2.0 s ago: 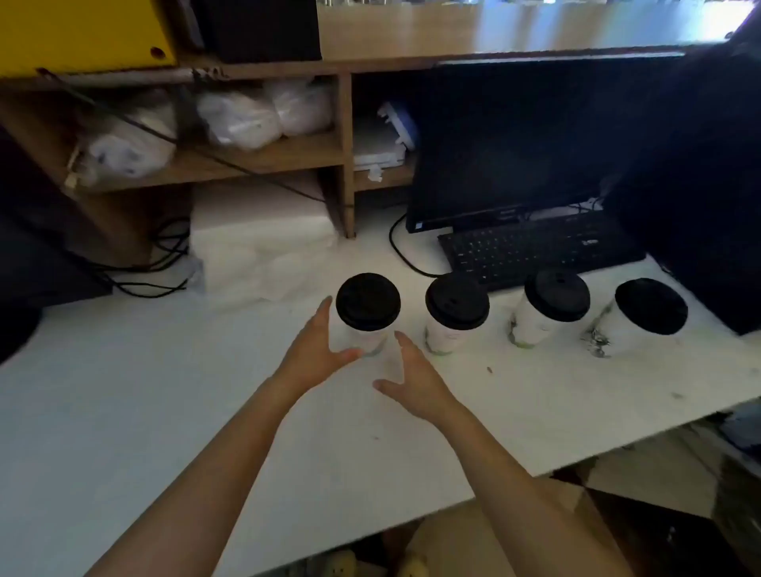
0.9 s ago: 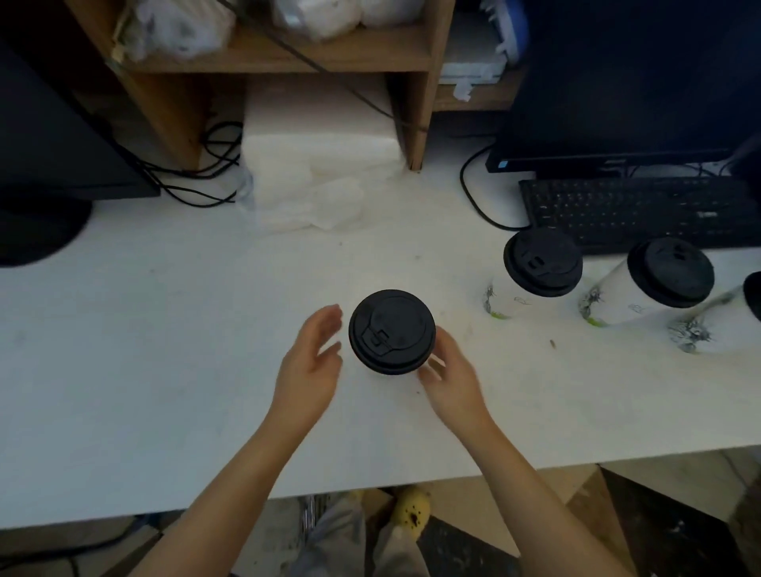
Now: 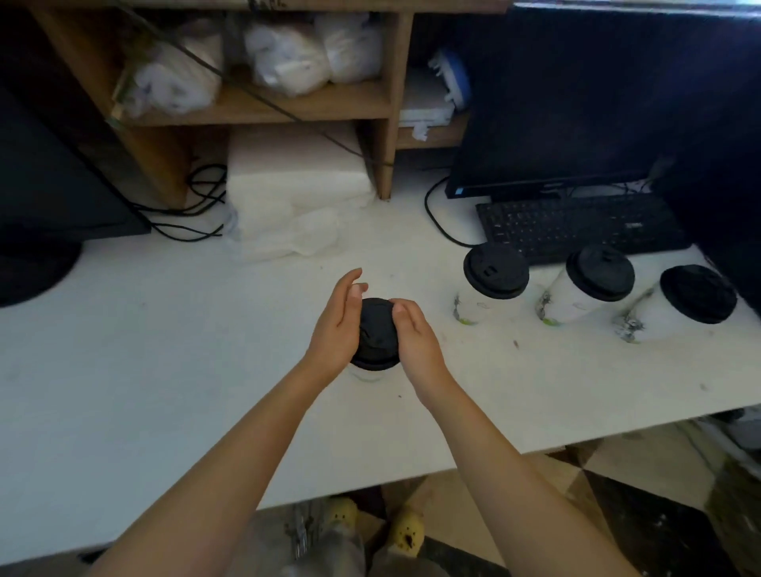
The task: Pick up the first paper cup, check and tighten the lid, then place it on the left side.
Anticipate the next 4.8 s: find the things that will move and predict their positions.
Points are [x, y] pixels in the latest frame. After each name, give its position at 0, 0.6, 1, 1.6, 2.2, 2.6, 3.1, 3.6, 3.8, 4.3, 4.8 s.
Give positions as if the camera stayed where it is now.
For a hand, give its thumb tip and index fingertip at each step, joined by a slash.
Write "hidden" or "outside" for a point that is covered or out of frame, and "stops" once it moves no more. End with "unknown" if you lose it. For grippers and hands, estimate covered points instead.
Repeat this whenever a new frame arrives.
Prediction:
white paper cup with black lid: [376, 338] [398, 353] [398, 350] [390, 369] [397, 374] [404, 364] [401, 373] [402, 381] [402, 381] [442, 292] [520, 178]
left hand: [356, 285]/[365, 269] [388, 300]/[396, 304] [386, 306]/[393, 310] [427, 344]/[443, 312] [417, 323]/[422, 297] [419, 319]/[402, 294] [435, 328]/[447, 318] [427, 320]/[422, 316] [426, 322]/[421, 317] [510, 225]/[474, 233] [519, 186]/[513, 45]
right hand: [398, 305]/[381, 305] [413, 311]/[399, 311] [409, 312]/[391, 319] [386, 403]/[401, 348] [362, 397]/[379, 345] [369, 387]/[392, 342] [375, 399]/[394, 345] [374, 404]/[389, 351] [372, 405]/[390, 356] [411, 335]/[439, 287] [663, 144]/[562, 179]

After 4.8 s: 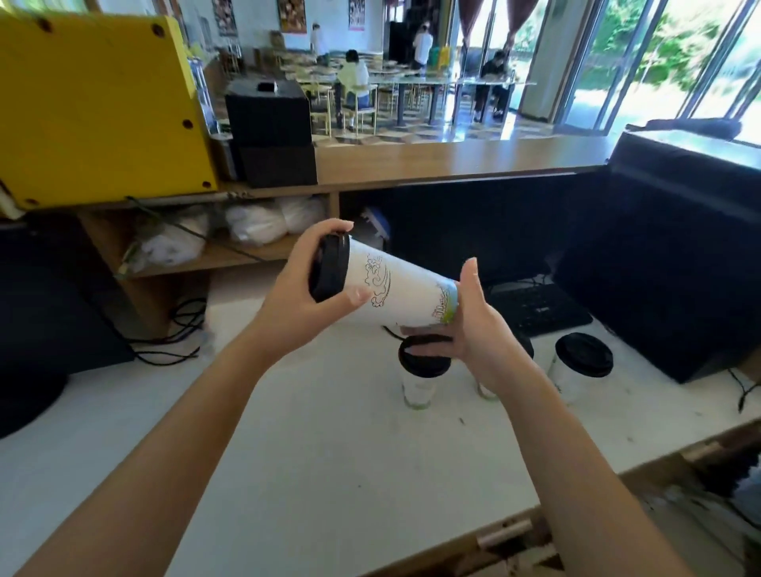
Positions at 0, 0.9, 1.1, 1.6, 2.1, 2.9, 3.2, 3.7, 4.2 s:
white paper cup with black lid: [383, 285] [373, 307] [374, 303] [371, 326] [378, 331] [399, 239] [396, 223] [388, 243] [363, 219]
left hand: [369, 290]/[353, 226] [351, 304]/[340, 267] [362, 318]/[336, 255] [341, 307]/[348, 288] [368, 352]/[358, 280] [392, 287]/[367, 241] [400, 276]/[370, 239] [397, 289]/[368, 256] [377, 252]/[406, 261]
right hand: [457, 260]/[416, 284] [414, 283]/[414, 272] [414, 276]/[398, 300] [396, 348]/[406, 297] [417, 311]/[403, 323] [403, 211]/[436, 193] [382, 202]/[418, 164] [368, 226]/[399, 185] [370, 192]/[403, 168]

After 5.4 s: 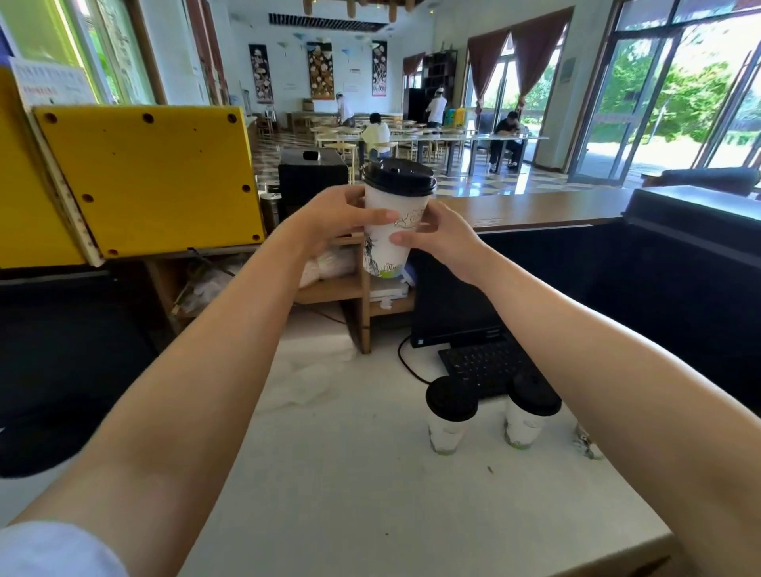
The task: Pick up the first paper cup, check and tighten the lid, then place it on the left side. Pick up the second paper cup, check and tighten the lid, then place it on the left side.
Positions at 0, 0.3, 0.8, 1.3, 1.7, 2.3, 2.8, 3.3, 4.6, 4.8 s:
white paper cup with black lid: [394, 217] [351, 213] [274, 360] [277, 426] stops
white paper cup with black lid: [449, 414] [449, 414] [449, 414] [449, 414] [449, 414] [449, 414] [450, 407] [439, 389] [348, 488] [350, 486]
left hand: [398, 218]/[392, 201] [353, 217]/[350, 199] [278, 382]/[270, 350] [288, 446]/[272, 415] [282, 452]/[266, 435] [371, 477]/[361, 472] [452, 434]/[437, 382] [440, 411]/[427, 371] [314, 521]/[316, 467] [320, 458]/[324, 446]
right hand: [392, 241]/[401, 211] [351, 237]/[359, 210] [277, 392]/[286, 349] [284, 458]/[288, 415] [284, 457]/[289, 421] [409, 486]/[419, 490] [456, 437]/[464, 389] [440, 415]/[443, 373] [381, 501]/[360, 461] [364, 449]/[346, 453]

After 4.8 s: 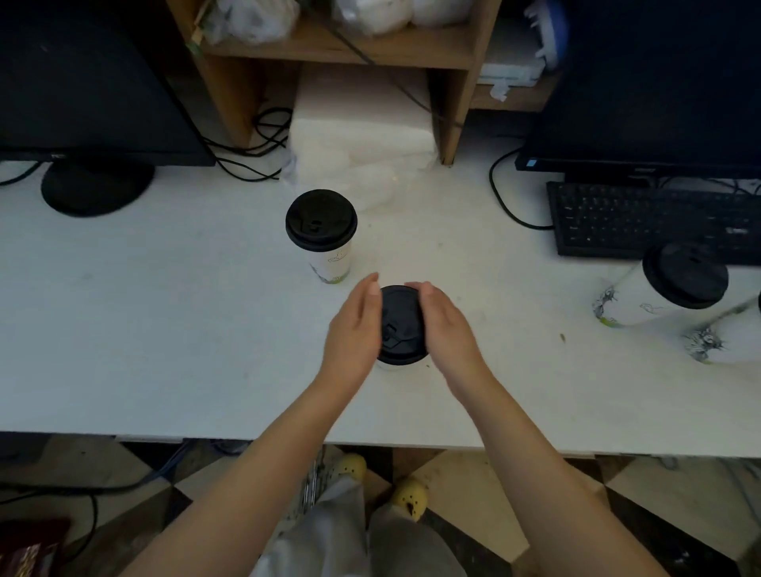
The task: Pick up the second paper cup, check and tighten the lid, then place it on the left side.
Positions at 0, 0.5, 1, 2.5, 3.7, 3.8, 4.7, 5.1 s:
white paper cup with black lid: [402, 325] [401, 328] [421, 335] [435, 360] [447, 358] [446, 358] [609, 169] [694, 44]
left hand: [371, 285]/[378, 270] [384, 283]/[399, 279] [434, 243]/[424, 247] [482, 313]/[473, 296] [494, 318]/[482, 297] [486, 313]/[477, 297] [752, 90]/[688, 50] [661, 57]/outside
right hand: [427, 287]/[403, 284] [424, 290]/[405, 291] [441, 330]/[457, 314] [400, 372]/[423, 319] [396, 355]/[443, 327] [401, 361]/[438, 325] [532, 222]/[604, 161] [742, 55]/[760, 12]

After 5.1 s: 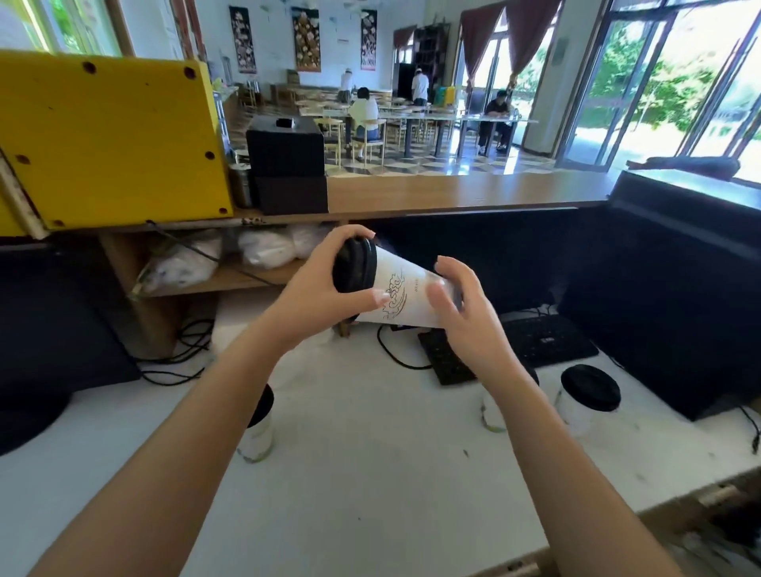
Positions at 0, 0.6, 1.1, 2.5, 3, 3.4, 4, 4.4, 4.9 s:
white paper cup with black lid: [395, 285] [370, 318] [376, 327] [392, 304] [384, 261] [380, 287] [374, 268] [401, 263] [376, 273]
left hand: [386, 291]/[374, 232] [323, 295]/[340, 279] [360, 355]/[345, 273] [382, 330]/[357, 277] [395, 312]/[380, 271] [392, 329]/[379, 292] [360, 277]/[370, 272] [404, 276]/[394, 235] [378, 289]/[375, 249]
right hand: [422, 282]/[432, 262] [398, 322]/[410, 286] [412, 305]/[397, 326] [420, 293]/[416, 290] [359, 244]/[387, 212] [355, 270]/[378, 244] [397, 275]/[412, 262] [379, 308]/[389, 271] [365, 308]/[383, 272]

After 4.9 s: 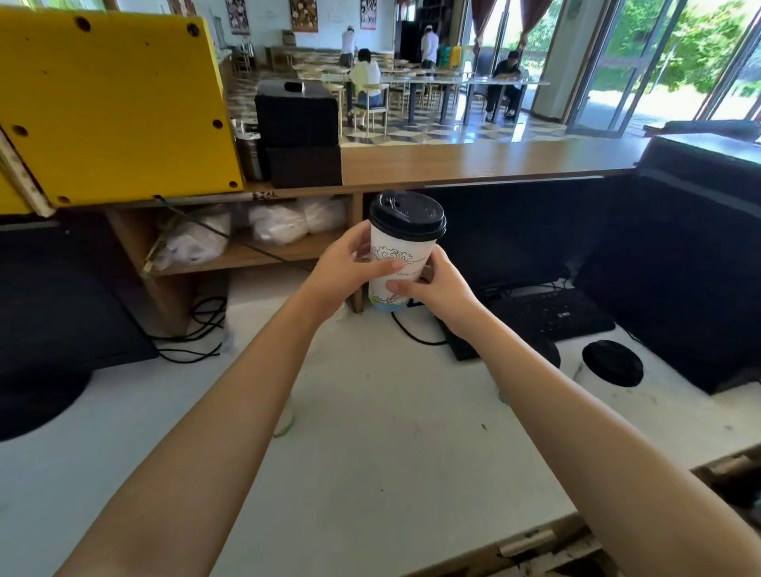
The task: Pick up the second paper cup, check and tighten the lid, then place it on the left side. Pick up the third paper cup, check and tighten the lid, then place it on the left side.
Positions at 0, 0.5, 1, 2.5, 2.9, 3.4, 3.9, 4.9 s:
white paper cup with black lid: [401, 250] [363, 352] [347, 366] stops
white paper cup with black lid: [533, 362] [533, 362] [533, 362] [535, 355] [537, 351] [444, 389] [393, 419] [394, 418]
left hand: [404, 267]/[399, 225] [373, 366]/[350, 331] [356, 385]/[333, 350] [530, 387]/[513, 341] [531, 381]/[513, 340] [440, 431]/[416, 381] [389, 459]/[377, 408] [389, 384]/[398, 391]
right hand: [388, 287]/[405, 248] [354, 387]/[370, 343] [343, 398]/[349, 356] [527, 390]/[553, 372] [518, 379]/[532, 352] [429, 429]/[442, 384] [395, 461]/[404, 415] [409, 390]/[394, 394]

